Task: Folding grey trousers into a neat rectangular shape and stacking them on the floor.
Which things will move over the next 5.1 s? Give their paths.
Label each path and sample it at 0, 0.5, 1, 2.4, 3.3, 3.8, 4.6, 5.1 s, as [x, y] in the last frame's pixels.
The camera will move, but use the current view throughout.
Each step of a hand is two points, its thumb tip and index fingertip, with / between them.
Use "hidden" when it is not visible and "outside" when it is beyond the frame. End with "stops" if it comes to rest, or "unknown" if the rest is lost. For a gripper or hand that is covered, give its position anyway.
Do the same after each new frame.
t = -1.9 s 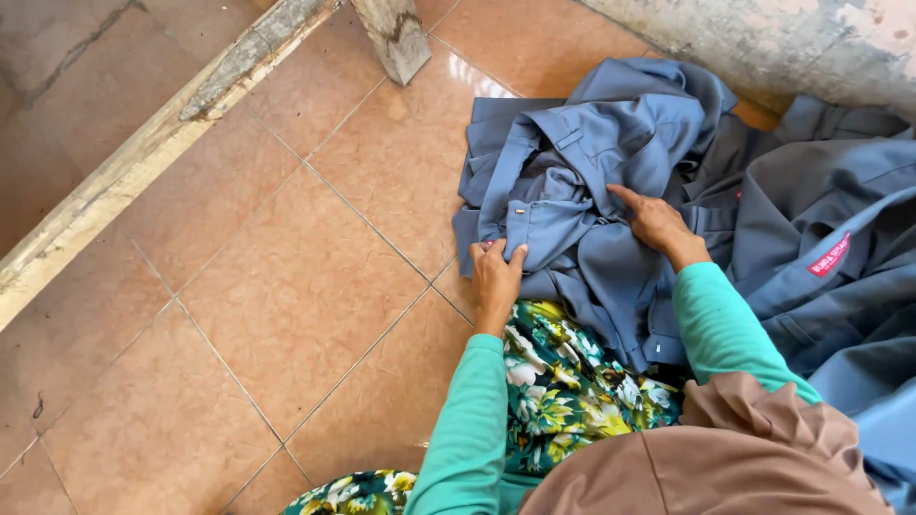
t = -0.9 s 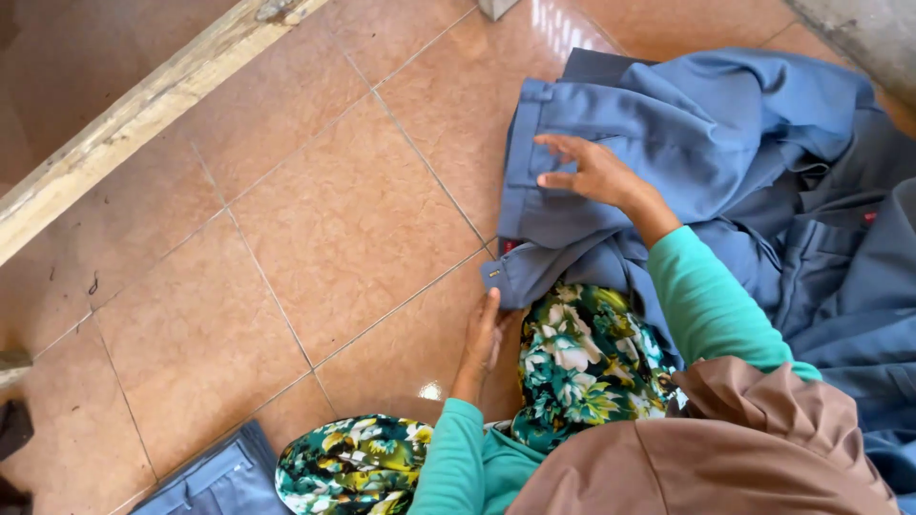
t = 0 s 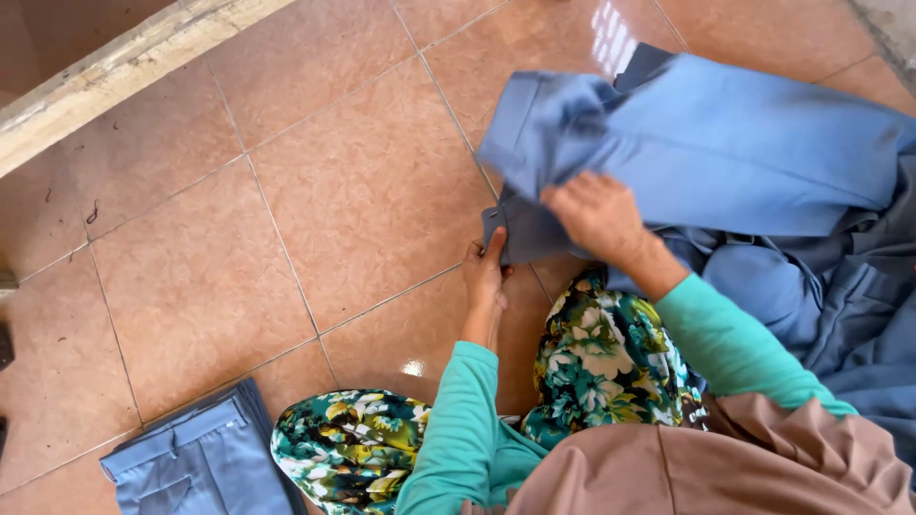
grey trousers: [701, 150] [674, 164] [600, 188] [455, 269] [359, 318] [356, 310] [368, 308] [398, 306]
left hand: [502, 229]/[496, 245] [483, 234]/[455, 239] [382, 253]/[349, 259] [313, 338]/[350, 336] [318, 379]/[285, 385] [378, 379]/[375, 357] [382, 373]/[378, 368] [431, 379]/[408, 331]
right hand: [550, 195]/[547, 194] [540, 250]/[533, 254] [546, 274]/[550, 251] [453, 317]/[457, 321] [435, 364]/[446, 353] [517, 280]/[527, 251] [523, 299]/[552, 277] [555, 274]/[551, 237]

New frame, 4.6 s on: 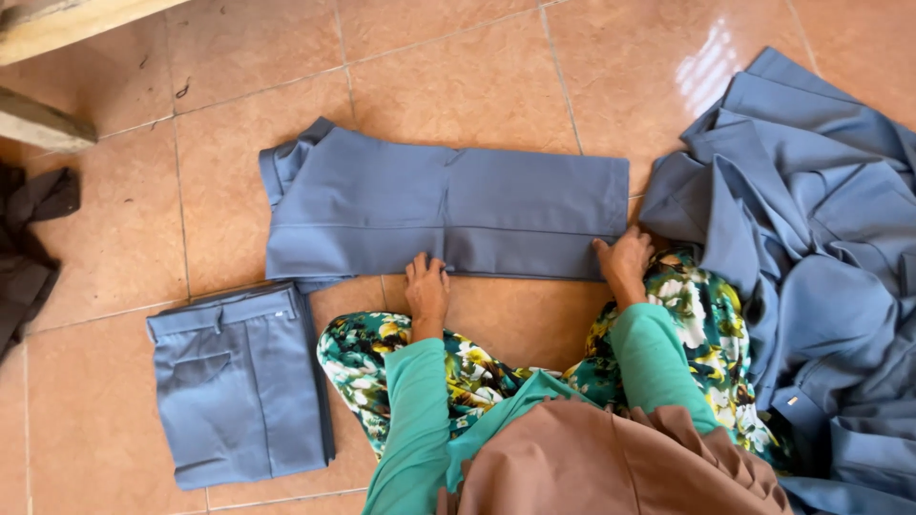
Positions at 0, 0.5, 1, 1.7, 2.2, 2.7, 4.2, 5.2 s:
grey trousers: [447, 212] [492, 204] [479, 208] [454, 210] [534, 217] [495, 228] [417, 249] [477, 244]
left hand: [444, 276]/[442, 270] [491, 291]/[485, 238] [592, 293]/[603, 268] [446, 271]/[421, 262] [534, 296]/[542, 262] [561, 347]/[562, 345] [375, 260]/[374, 298] [479, 302]/[462, 298]
right hand: [596, 243]/[631, 230] [668, 201]/[671, 168] [606, 148]/[625, 97] [601, 235]/[628, 213] [640, 191]/[634, 157] [498, 282]/[498, 253] [516, 318]/[496, 288] [538, 258]/[537, 262]

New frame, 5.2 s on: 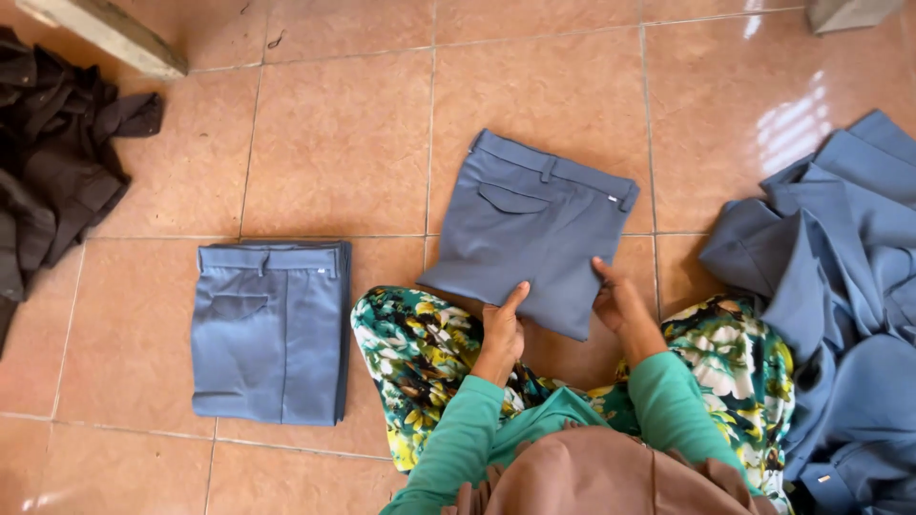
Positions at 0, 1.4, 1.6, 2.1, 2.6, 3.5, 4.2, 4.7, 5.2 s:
grey trousers: [532, 232] [274, 353] [260, 356] [269, 354] stops
left hand: [529, 283]/[512, 277] [262, 436]/[228, 458] [256, 419]/[205, 430] [306, 350]/[262, 341] [372, 293]/[333, 275] [770, 277]/[779, 229] outside [890, 476]/[903, 466] [762, 226]/[787, 193]
right hand: [595, 254]/[591, 260] [315, 298]/[330, 267] [318, 297]/[304, 261] [311, 334]/[280, 306] [389, 283]/[369, 248] [773, 260]/[828, 231] outside outside outside

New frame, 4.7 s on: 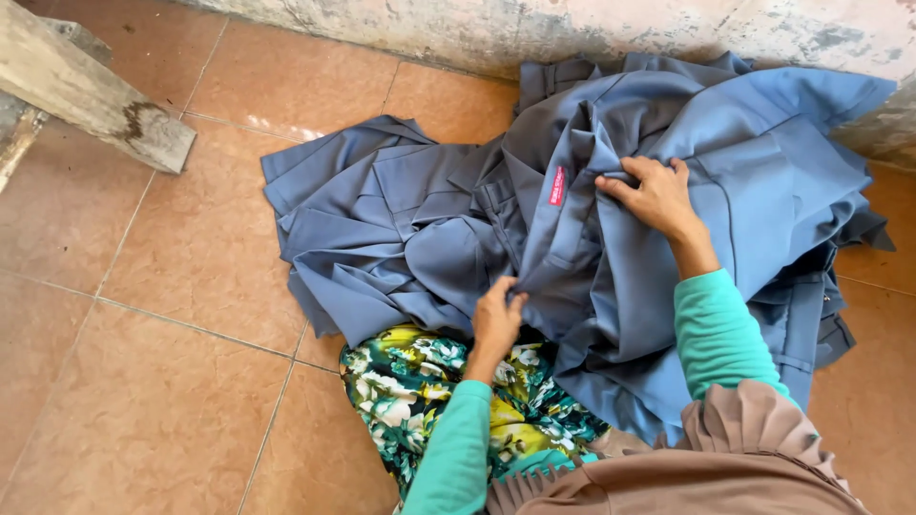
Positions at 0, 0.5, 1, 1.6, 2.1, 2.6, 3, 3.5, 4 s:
grey trousers: [701, 215] [572, 233] [495, 233] [501, 230] [478, 233] [419, 259] [293, 229] [276, 296] [265, 410]
left hand: [524, 299]/[519, 286] [291, 319]/[267, 297] [332, 323]/[324, 310] [314, 311]/[312, 298] [308, 269]/[306, 254] [167, 310]/[160, 303] outside outside outside
right hand: [597, 184]/[620, 180] [374, 215]/[370, 204] [310, 248]/[319, 245] [376, 247]/[389, 228] [353, 215]/[329, 207] [374, 218]/[363, 212] [307, 125]/[312, 115] [309, 335]/[309, 339] [300, 475]/[297, 480]

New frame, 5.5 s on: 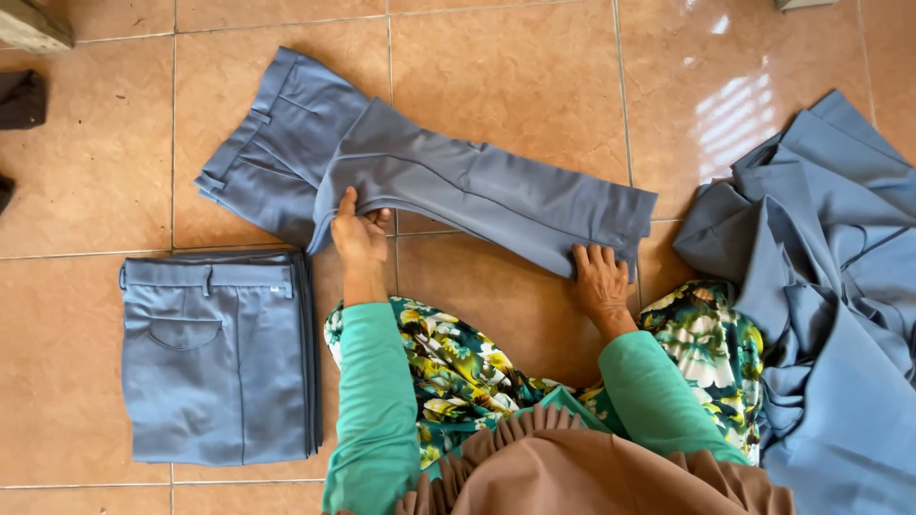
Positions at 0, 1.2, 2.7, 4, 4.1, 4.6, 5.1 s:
grey trousers: [422, 179] [462, 177] [461, 174] [438, 192] [443, 191] [452, 186] [552, 196]
left hand: [347, 186]/[354, 190] [430, 220]/[422, 209] [490, 241]/[480, 209] [482, 232]/[476, 215] [448, 216]/[424, 199] [443, 240]/[444, 227] [582, 320]/[583, 280]
right hand: [571, 269]/[579, 251] [653, 228]/[675, 212] [641, 207]/[680, 201] [608, 217]/[621, 197] [616, 238]/[635, 220] [604, 252]/[618, 238] [621, 176]/[645, 128]

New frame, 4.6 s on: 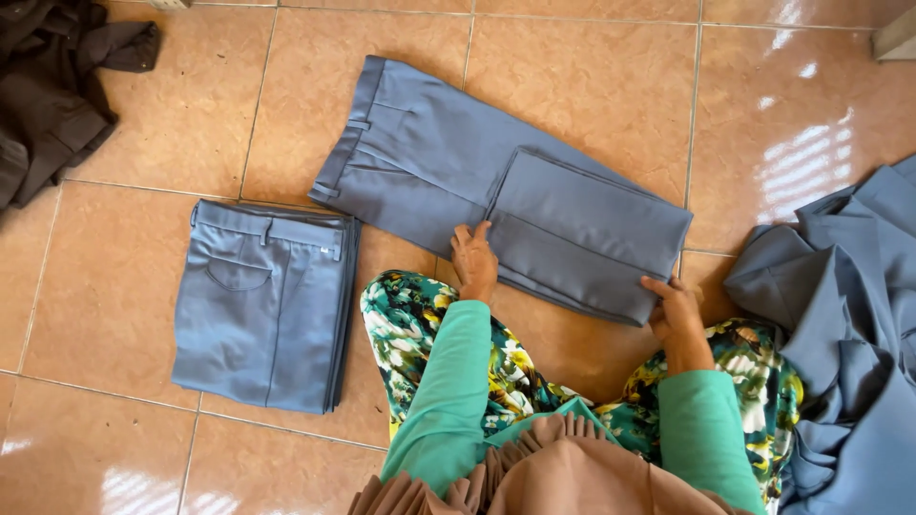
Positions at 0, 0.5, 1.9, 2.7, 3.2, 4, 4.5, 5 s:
grey trousers: [501, 193] [600, 212] [572, 248] [554, 218] [557, 273] [252, 322] [256, 316] [242, 321]
left hand: [485, 244]/[488, 231] [613, 340]/[619, 301] [515, 270]/[521, 262] [546, 290]/[539, 302] [520, 293]/[516, 280] [248, 397]/[224, 407] [253, 390]/[206, 409] [310, 309]/[264, 302]
right hand: [645, 277]/[660, 265] [676, 198]/[706, 155] [605, 334]/[604, 274] [585, 309]/[590, 290] [663, 252]/[667, 250] [329, 268]/[355, 223] [336, 264]/[349, 222] [329, 297]/[306, 262]

